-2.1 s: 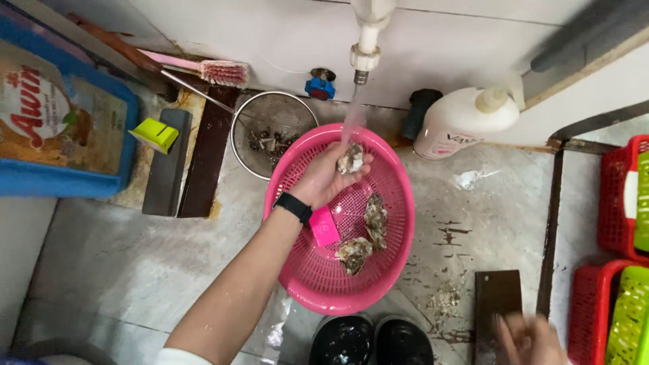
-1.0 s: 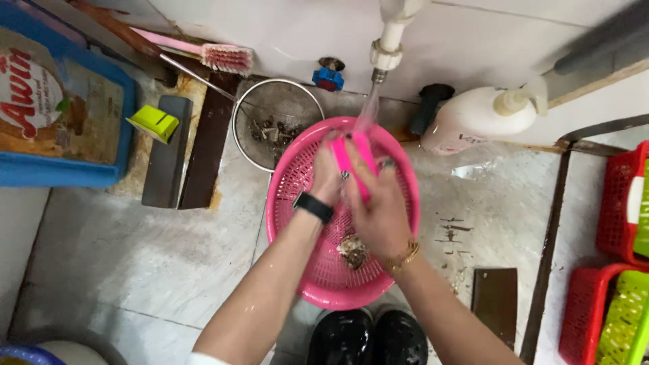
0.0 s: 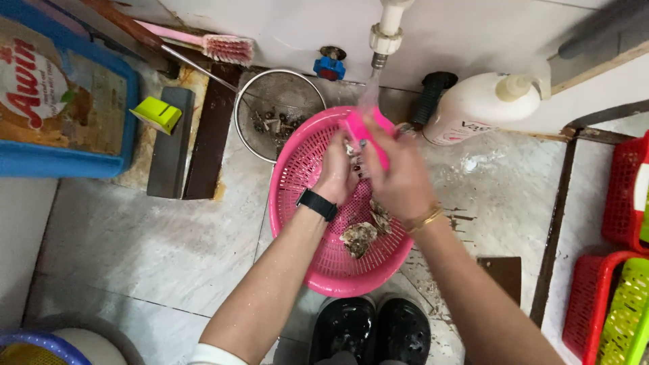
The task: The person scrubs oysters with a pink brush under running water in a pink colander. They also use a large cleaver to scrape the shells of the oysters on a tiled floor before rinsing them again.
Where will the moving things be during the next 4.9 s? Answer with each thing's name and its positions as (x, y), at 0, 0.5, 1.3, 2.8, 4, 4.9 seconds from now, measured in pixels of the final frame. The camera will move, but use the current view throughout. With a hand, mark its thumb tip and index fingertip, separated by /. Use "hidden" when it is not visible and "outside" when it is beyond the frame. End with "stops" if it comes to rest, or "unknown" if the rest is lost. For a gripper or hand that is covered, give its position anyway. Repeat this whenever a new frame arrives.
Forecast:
pink scrub brush: (370, 134) (366, 139) (373, 140) (378, 157) (380, 143) (371, 169)
left hand: (343, 128)/(353, 145) (339, 128)/(354, 145) (360, 125)/(371, 137) (352, 141)/(359, 142) (343, 124)/(369, 126) (335, 128)/(349, 128)
right hand: (361, 149)/(356, 126) (356, 167)/(347, 137) (366, 160)/(362, 129) (376, 170)/(382, 136) (366, 167)/(367, 137) (370, 180)/(367, 148)

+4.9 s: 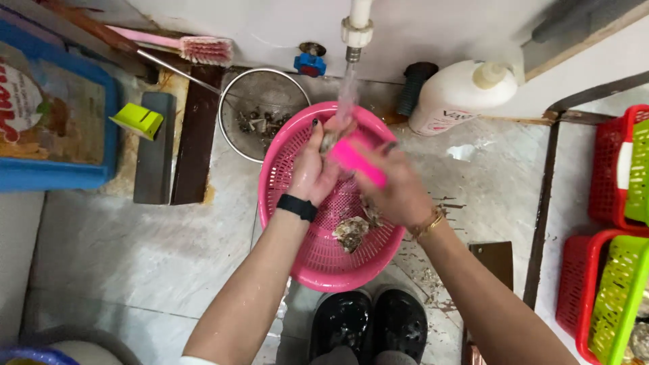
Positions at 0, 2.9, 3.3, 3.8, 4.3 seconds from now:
pink scrub brush: (357, 161) (364, 199) (364, 199) (339, 193) (391, 180)
oyster: (351, 234) hidden (348, 155) (343, 151) (331, 145)
left hand: (321, 122)/(335, 122) (338, 159)/(338, 161) (345, 144)/(351, 139) (332, 122)/(353, 154) (318, 118)/(344, 138)
right hand: (357, 172)/(352, 141) outside (623, 227)/(606, 212) (321, 216)/(332, 185) (396, 192)/(383, 152)

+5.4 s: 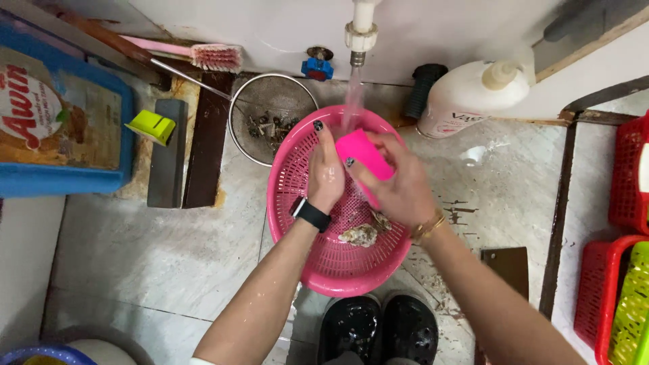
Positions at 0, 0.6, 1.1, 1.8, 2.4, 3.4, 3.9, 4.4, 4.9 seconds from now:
pink scrub brush: (364, 159) (361, 152) (357, 155) (368, 165) (373, 158) (404, 145) (401, 149) (379, 146) (379, 142)
oyster: hidden hidden hidden (334, 139) (343, 151) (336, 150) (336, 156) (336, 152) (339, 148)
left hand: (318, 122)/(337, 126) (314, 117)/(346, 133) (311, 122)/(338, 131) (316, 116)/(355, 143) (324, 126)/(351, 142) (319, 123)/(343, 143) (335, 130)/(352, 136) (319, 126)/(349, 137) (309, 125)/(348, 129)
right hand: (352, 168)/(364, 137) (346, 164)/(357, 132) (347, 162)/(354, 131) (353, 175)/(365, 143) (363, 163)/(381, 139) (396, 137)/(405, 112) (399, 136)/(408, 116) (364, 154)/(376, 115) (366, 152)/(383, 116)

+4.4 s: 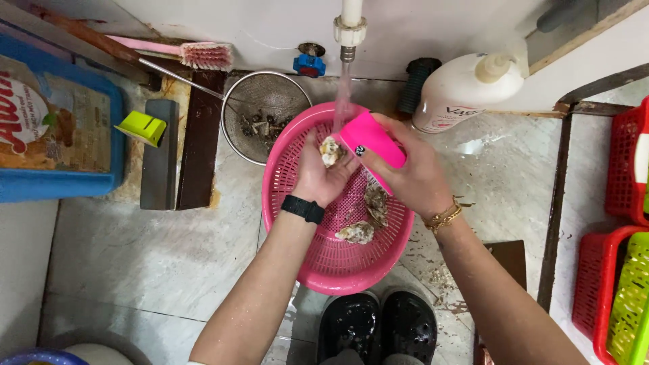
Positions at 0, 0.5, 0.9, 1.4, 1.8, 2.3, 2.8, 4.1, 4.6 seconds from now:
pink scrub brush: (372, 145) (373, 141) (359, 154) (362, 138) (361, 136) (364, 147) (361, 151) (383, 148) (378, 138)
oyster: (331, 151) (333, 147) (333, 153) (343, 150) (338, 148) (343, 157) hidden (347, 143) (349, 150)
left hand: (312, 125)/(344, 135) (303, 124)/(342, 128) (296, 111)/(351, 117) (300, 106)/(351, 113) (303, 111)/(344, 114) (335, 135)/(340, 137) (340, 133)/(347, 130) (334, 128)/(349, 129) (338, 128)/(352, 133)
right hand: (358, 153)/(369, 113) (359, 151)/(376, 114) (348, 167)/(360, 135) (354, 151)/(354, 137) (350, 150)/(353, 120) (348, 162)/(357, 125) (350, 167)/(354, 138) (372, 150)/(386, 118) (365, 149)/(381, 110)

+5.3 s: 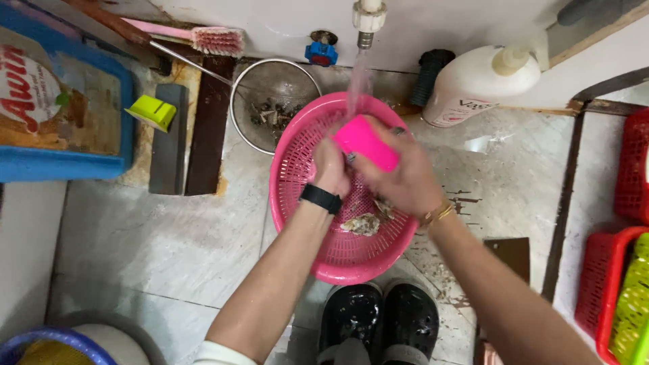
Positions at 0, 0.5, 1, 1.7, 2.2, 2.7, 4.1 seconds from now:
pink scrub brush: (365, 144) (364, 143) (429, 138) (541, 176) outside outside (356, 155)
oyster: hidden hidden (365, 143) (497, 202) hidden hidden hidden
oyster: (383, 207) (383, 207) (383, 207) (383, 207) (416, 183) (431, 173) (345, 169)
left hand: (342, 128)/(348, 133) (339, 108)/(347, 117) (356, 129)/(360, 128) (379, 168)/(369, 157) unknown
right hand: (354, 163)/(361, 127) (350, 168)/(354, 132) (407, 133)/(413, 135) (510, 202)/(545, 165) outside outside (347, 153)/(362, 115)

